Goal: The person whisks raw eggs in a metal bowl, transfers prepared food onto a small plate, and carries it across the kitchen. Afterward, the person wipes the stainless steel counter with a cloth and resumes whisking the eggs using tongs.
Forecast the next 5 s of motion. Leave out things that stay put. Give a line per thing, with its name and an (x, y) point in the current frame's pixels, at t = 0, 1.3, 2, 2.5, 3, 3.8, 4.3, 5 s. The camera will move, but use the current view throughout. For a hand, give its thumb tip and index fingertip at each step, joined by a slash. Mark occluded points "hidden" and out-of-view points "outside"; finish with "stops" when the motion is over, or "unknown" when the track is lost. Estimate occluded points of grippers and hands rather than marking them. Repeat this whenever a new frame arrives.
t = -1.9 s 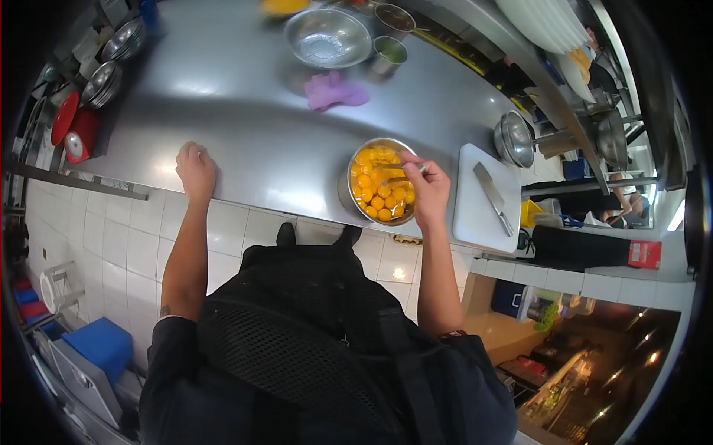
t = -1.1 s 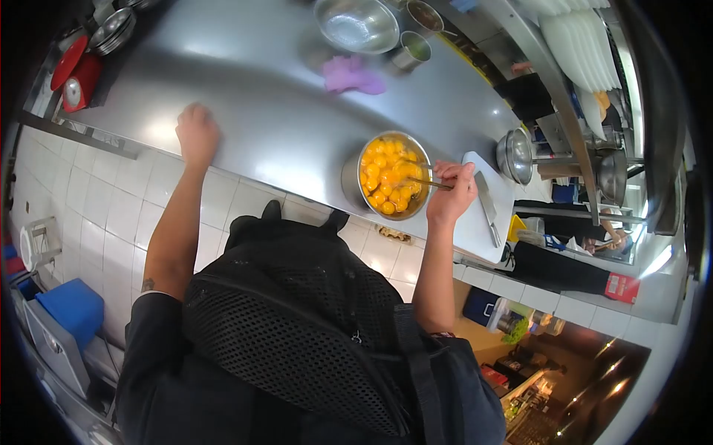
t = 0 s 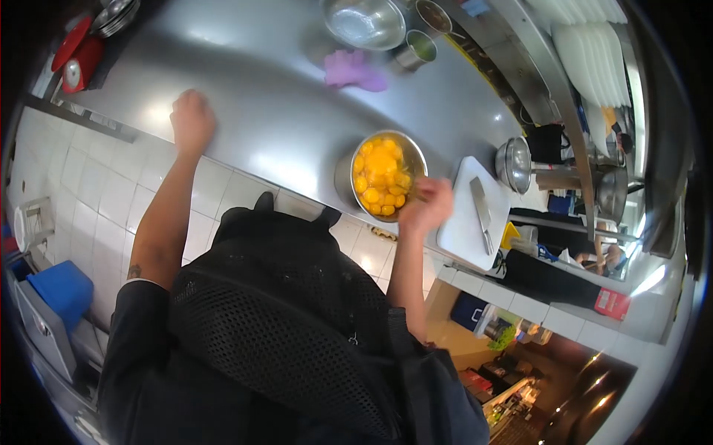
metal tongs: (412, 190) (402, 196) (394, 188) (425, 190) (397, 186) (424, 180) (415, 187) (413, 195)
left hand: (202, 105)/(201, 98) (200, 104)/(200, 95) (201, 104)/(201, 96) (202, 104)/(202, 96) (201, 103)/(202, 97) (202, 103)/(202, 96) (204, 105)/(204, 98) (240, 100)/(239, 98)
right hand: (454, 189)/(440, 198) (417, 174)/(403, 193) (398, 181)/(404, 181) (445, 175)/(452, 167) (406, 169)/(401, 173) (466, 184)/(449, 195) (448, 181)/(437, 192) (435, 191)/(423, 201)

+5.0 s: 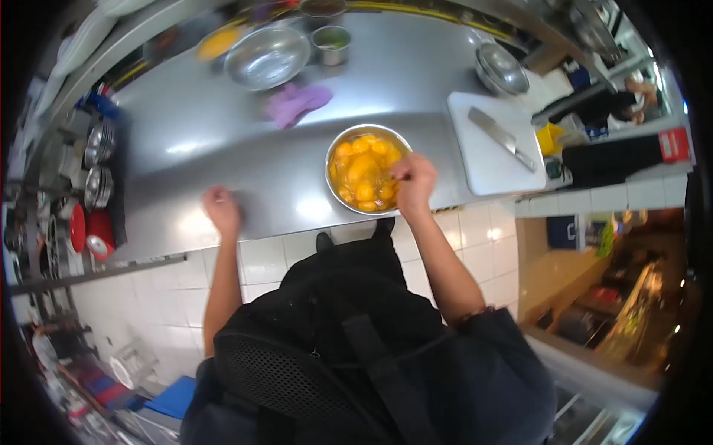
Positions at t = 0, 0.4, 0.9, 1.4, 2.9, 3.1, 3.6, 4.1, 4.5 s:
metal tongs: (396, 175) (399, 167) (383, 162) (367, 172) (362, 183) (360, 188) (369, 187) (375, 177) (369, 191)
metal bowl of eggs: (369, 169) (366, 170) (350, 177) stops
left hand: (224, 191)/(223, 189) (328, 172)/(324, 170) (311, 177)/(310, 172) (312, 178)/(312, 177) (313, 176)/(312, 182) (311, 174)/(310, 180) stops
right hand: (412, 157)/(408, 173) (437, 150)/(430, 167) (393, 150)/(389, 167) (397, 154)/(390, 176) (383, 150)/(378, 173) (373, 158)/(371, 182) (395, 165)/(389, 186) (393, 153)/(388, 178) (392, 162)/(387, 182)

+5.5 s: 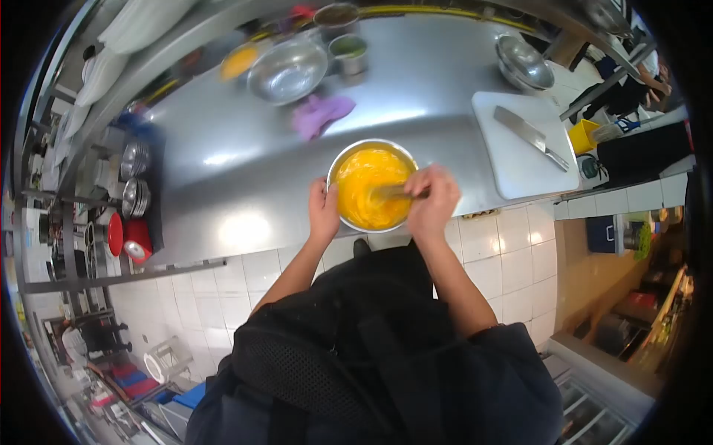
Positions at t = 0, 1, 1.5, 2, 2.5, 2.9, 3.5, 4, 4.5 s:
metal tongs: (400, 192) (407, 170) (403, 173) (394, 179) (390, 183) (401, 176) (400, 201) (404, 202) (407, 197)
right hand: (433, 169)/(426, 187) (423, 161)/(414, 175) (420, 170)/(416, 188) (404, 167)/(400, 181) (397, 164)/(396, 181) (433, 158)/(425, 176) (411, 181)/(407, 198) (407, 187)/(403, 197) (421, 185)/(414, 196)

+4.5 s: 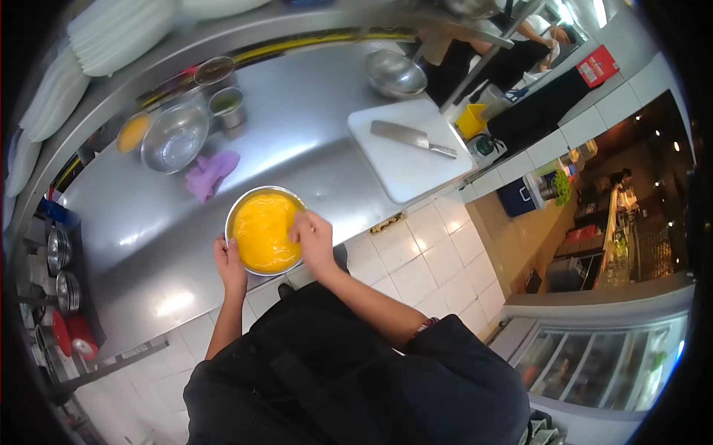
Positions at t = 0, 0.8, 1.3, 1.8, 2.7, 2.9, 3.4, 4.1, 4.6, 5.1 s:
metal tongs: (296, 233) (286, 232) (278, 225) (272, 222) (270, 219) (267, 233) (265, 243) (261, 239) (262, 233) (257, 238)
right hand: (306, 218)/(302, 229) (295, 209)/(295, 224) (293, 203)/(291, 221) (284, 196)/(281, 210) (287, 201)/(290, 224) (277, 200)/(280, 222) (275, 207)/(281, 227) (263, 216)/(271, 235) (263, 205)/(272, 222) (271, 199)/(274, 222)

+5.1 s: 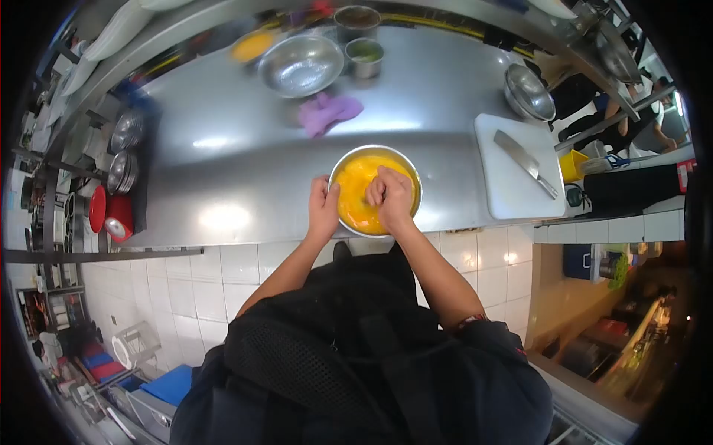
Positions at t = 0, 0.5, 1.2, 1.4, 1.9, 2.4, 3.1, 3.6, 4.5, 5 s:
metal tongs: (371, 196) (373, 191) (381, 182) (387, 175) (385, 180) (382, 182) (386, 184) (388, 180) (382, 193) (380, 191)
right hand: (401, 165)/(395, 187) (398, 162)/(390, 184) (403, 153)/(399, 176) (425, 146)/(417, 168) (414, 150)/(404, 170) (396, 156)/(392, 178) (421, 147)/(413, 170) (399, 148)/(393, 170) (386, 162)/(387, 186) (383, 169)/(385, 190)

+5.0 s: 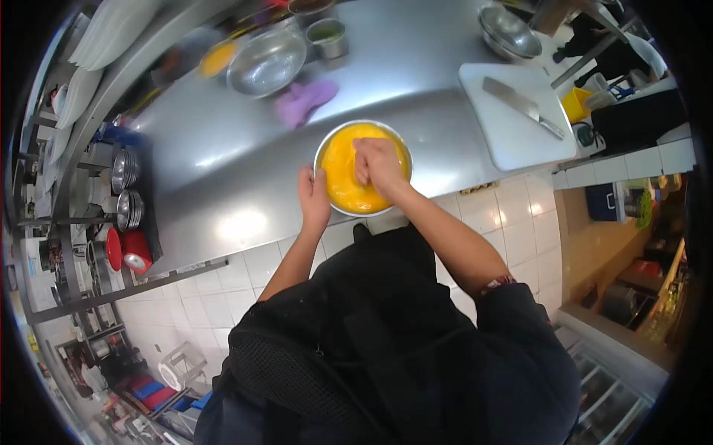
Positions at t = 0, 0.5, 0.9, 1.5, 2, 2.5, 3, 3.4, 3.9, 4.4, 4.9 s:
metal tongs: (361, 167) (366, 168) (381, 149) (367, 162) (374, 162) (388, 164) (391, 159) (385, 182) (381, 177) (390, 169) (395, 177)
right hand: (359, 144)/(365, 164) (361, 142)/(369, 161) (414, 110)/(402, 127) (382, 127)/(378, 152) (375, 137)/(371, 155) (388, 149)/(388, 163) (404, 137)/(406, 154) (408, 133)/(405, 153) (381, 148)/(386, 158) (384, 150)/(394, 153) (397, 173)/(405, 178)

